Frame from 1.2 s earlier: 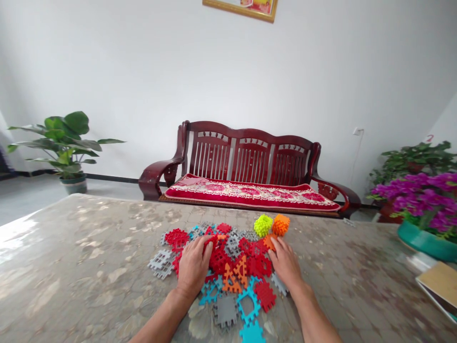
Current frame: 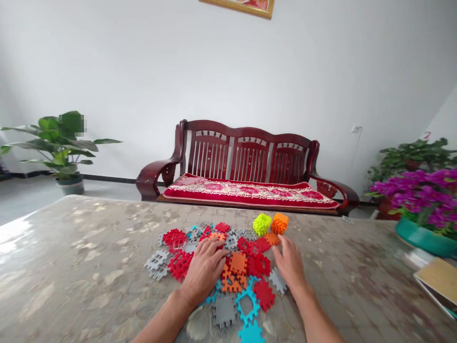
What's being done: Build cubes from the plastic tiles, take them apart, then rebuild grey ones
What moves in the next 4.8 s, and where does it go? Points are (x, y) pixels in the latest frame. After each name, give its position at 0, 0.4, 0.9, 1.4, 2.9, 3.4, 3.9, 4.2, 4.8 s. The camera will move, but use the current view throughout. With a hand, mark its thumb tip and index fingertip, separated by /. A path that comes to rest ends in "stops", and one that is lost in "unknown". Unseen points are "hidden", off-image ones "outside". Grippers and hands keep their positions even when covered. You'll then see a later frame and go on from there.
yellow-green tile cube: (262, 225) (262, 225) (262, 225) (262, 225) (256, 226) (254, 224) (214, 230) (221, 230) (225, 241)
left hand: (223, 257)/(230, 253) (223, 257)/(229, 255) (223, 257)/(229, 255) (223, 257)/(230, 255) (223, 257)/(231, 255) (221, 252)/(228, 246) (201, 241)/(197, 226) (210, 244)/(206, 229) (215, 253)/(220, 241)
right hand: (276, 245)/(276, 235) (275, 249)/(271, 238) (278, 246)/(269, 243) (273, 238)/(273, 236) (262, 236)/(253, 227) (256, 233)/(248, 222) (207, 235)/(209, 221) (210, 229)/(215, 217) (233, 233)/(231, 231)

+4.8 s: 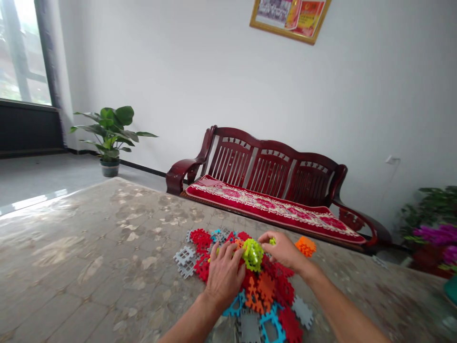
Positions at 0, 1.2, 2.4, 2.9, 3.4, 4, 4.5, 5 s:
orange tile cube: (306, 248) (299, 248) (261, 252) hidden hidden hidden hidden hidden
left hand: (241, 263)/(246, 252) (235, 256)/(245, 249) (245, 269)/(250, 249) (238, 270)/(248, 251) (239, 269)/(249, 259) (238, 269)/(249, 260) (237, 269)/(248, 259) (240, 259)/(243, 241)
right hand: (260, 247)/(257, 244) (301, 258)/(293, 237) (257, 246)/(255, 241) (285, 244)/(281, 231) (299, 272)/(292, 255) (304, 275)/(294, 260) (303, 271)/(298, 255) (263, 251)/(259, 233)

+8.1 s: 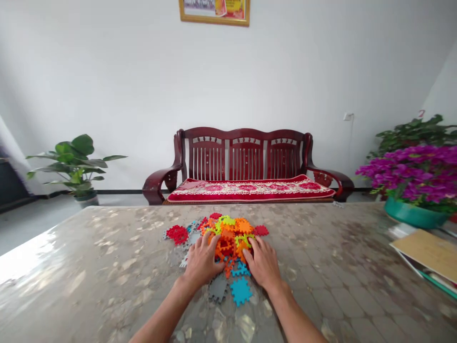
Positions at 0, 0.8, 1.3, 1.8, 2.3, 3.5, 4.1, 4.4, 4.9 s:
left hand: (221, 262)/(221, 237) (220, 222)/(222, 216) (226, 259)/(229, 241) (219, 245)/(227, 238) (222, 230)/(226, 218) (235, 233)/(234, 222) (224, 247)/(222, 233) (245, 333)/(248, 277) (245, 283)/(244, 284)
right hand: (247, 249)/(249, 239) (252, 246)/(251, 238) (253, 245)/(251, 238) (253, 245)/(250, 241) (254, 245)/(251, 239) (257, 241)/(252, 236) stops

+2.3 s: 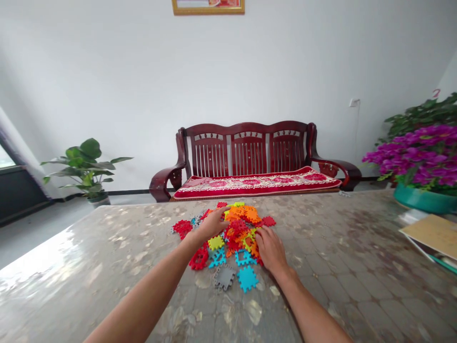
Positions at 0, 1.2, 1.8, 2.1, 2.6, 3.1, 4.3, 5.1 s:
left hand: (226, 222)/(230, 210) (239, 225)/(237, 214) (229, 238)/(227, 225) (253, 316)/(253, 265) (251, 271)/(250, 272) (250, 279)/(256, 274) (221, 242)/(220, 235) (220, 228)/(219, 231)

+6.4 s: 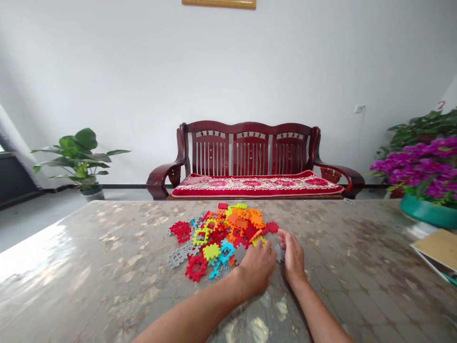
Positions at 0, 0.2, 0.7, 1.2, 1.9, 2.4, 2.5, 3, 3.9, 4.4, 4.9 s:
solid grey tile: (279, 253) (277, 253) (277, 253) (271, 245) (272, 241) (257, 249) stops
left hand: (270, 271)/(273, 260) (255, 252)/(261, 247) (229, 242)/(232, 220) (230, 285)/(236, 279) (210, 232)/(213, 220) (199, 270)/(209, 257) (199, 260)/(208, 252) (216, 208)/(217, 206) (227, 205)/(223, 202) unknown
right hand: (288, 235)/(278, 232) (288, 235)/(278, 232) (286, 235)/(277, 232) (270, 250)/(268, 235) (270, 244)/(271, 232) (269, 241)/(269, 231) (273, 241)/(273, 233) (275, 238)/(271, 237) (275, 235)/(269, 236) stops

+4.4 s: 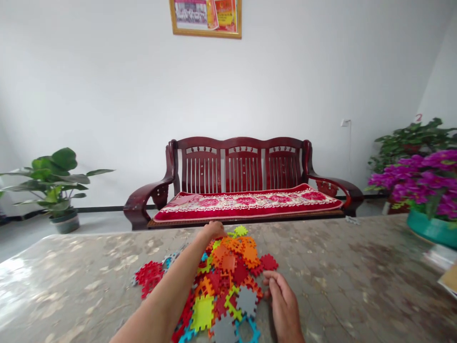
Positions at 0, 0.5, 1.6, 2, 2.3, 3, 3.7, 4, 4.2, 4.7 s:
pile of colourful plastic tiles: (219, 279) (219, 279) (219, 279) (219, 279) (219, 279) (213, 287) (211, 301) (208, 309) (206, 319) (206, 319)
right hand: (271, 278)/(263, 276) (269, 278)/(262, 277) (270, 278)/(262, 276) (271, 277)/(263, 275) (275, 275)/(267, 272) (248, 263)/(251, 249) (218, 272)/(220, 258) (216, 260)/(213, 253) (229, 255)/(224, 251) (259, 281)/(257, 271)

